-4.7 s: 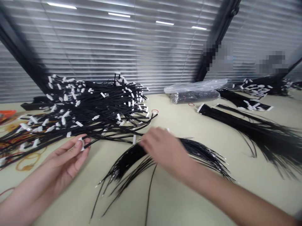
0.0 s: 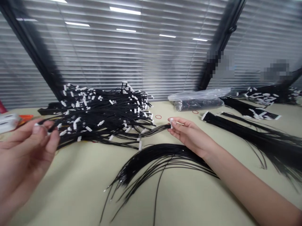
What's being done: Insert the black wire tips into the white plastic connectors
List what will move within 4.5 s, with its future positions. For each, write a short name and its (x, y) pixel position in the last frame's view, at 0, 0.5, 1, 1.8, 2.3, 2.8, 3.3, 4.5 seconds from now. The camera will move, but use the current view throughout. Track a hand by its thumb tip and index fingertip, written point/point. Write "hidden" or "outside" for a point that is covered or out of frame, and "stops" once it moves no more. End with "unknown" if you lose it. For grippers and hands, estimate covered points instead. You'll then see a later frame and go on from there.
black wire harness with white connector: hidden hidden (17, 90) (129, 161) (131, 164) (134, 167) stops
black wire harness with white connectors at both ends: (139, 134) (138, 134) (166, 106) (173, 195) (147, 217) (152, 200) (149, 200) (157, 196)
right hand: (173, 122)/(171, 120) (171, 124)/(172, 123) (217, 97)/(219, 95) (213, 110)/(208, 105) (182, 131)/(173, 131) (176, 138)/(166, 131) (174, 136)/(165, 131) (171, 135)/(162, 132)

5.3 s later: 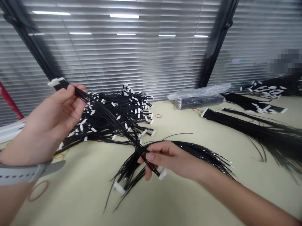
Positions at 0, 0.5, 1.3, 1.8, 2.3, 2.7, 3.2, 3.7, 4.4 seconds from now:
black wire harness with white connectors at both ends: (112, 122) (111, 122) (112, 116) (116, 121) (124, 117) (124, 116) (120, 119) stops
single thin black wire: (163, 140) (161, 140) (160, 159) stops
left hand: (73, 89)/(79, 86) (64, 88)/(70, 84) (89, 99)/(81, 87) (90, 97)/(87, 99) (89, 96)/(87, 106) (81, 95)/(79, 97) (75, 98)/(73, 97) (77, 101)/(75, 100) (79, 100)/(77, 100)
right hand: (145, 154)/(138, 165) (150, 141)/(142, 165) (147, 138)/(149, 142) (147, 137)/(150, 141) (157, 130)/(158, 130) (160, 127)/(161, 127) (161, 126)/(161, 126) (164, 120)/(162, 128) (163, 126)/(164, 130)

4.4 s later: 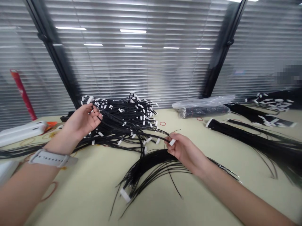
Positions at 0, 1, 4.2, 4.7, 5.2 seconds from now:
black wire harness with white connectors at both ends: (130, 127) (131, 124) hidden hidden outside
left hand: (94, 106)/(93, 106) (98, 109)/(98, 110) (134, 138)/(132, 141) (135, 138)/(132, 143) (135, 141)/(133, 145)

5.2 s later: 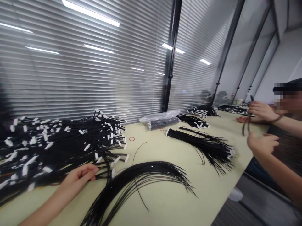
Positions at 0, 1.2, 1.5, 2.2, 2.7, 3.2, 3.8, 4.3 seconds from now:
black wire harness with white connector: (109, 177) (109, 177) (109, 177) (109, 177) (109, 177) (102, 206) (78, 214) (66, 215)
single thin black wire: (134, 176) (134, 176) (134, 176) (134, 176) (134, 176) (134, 176) (152, 158) (151, 169)
left hand: (100, 168)/(99, 174) (100, 166)/(98, 174) (99, 168)/(98, 175) (101, 171)/(101, 173) (114, 218)/(119, 175) (112, 192)/(115, 186) (96, 182)/(96, 187) (96, 180)/(96, 184)
right hand: (248, 127)/(254, 125) (156, 148)/(158, 147) (156, 148)/(158, 148) (156, 148)/(160, 149) (134, 156)/(143, 159) (136, 159)/(140, 159) (146, 146)/(149, 150) (139, 165)/(143, 169)

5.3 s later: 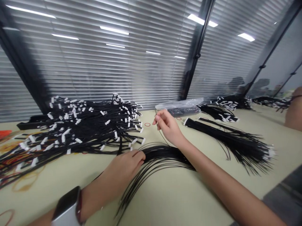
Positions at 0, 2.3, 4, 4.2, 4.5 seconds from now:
right hand: (157, 116)/(157, 119) (149, 149)/(152, 151) (137, 173)/(131, 176) (136, 170)/(130, 173) (130, 168)/(129, 171)

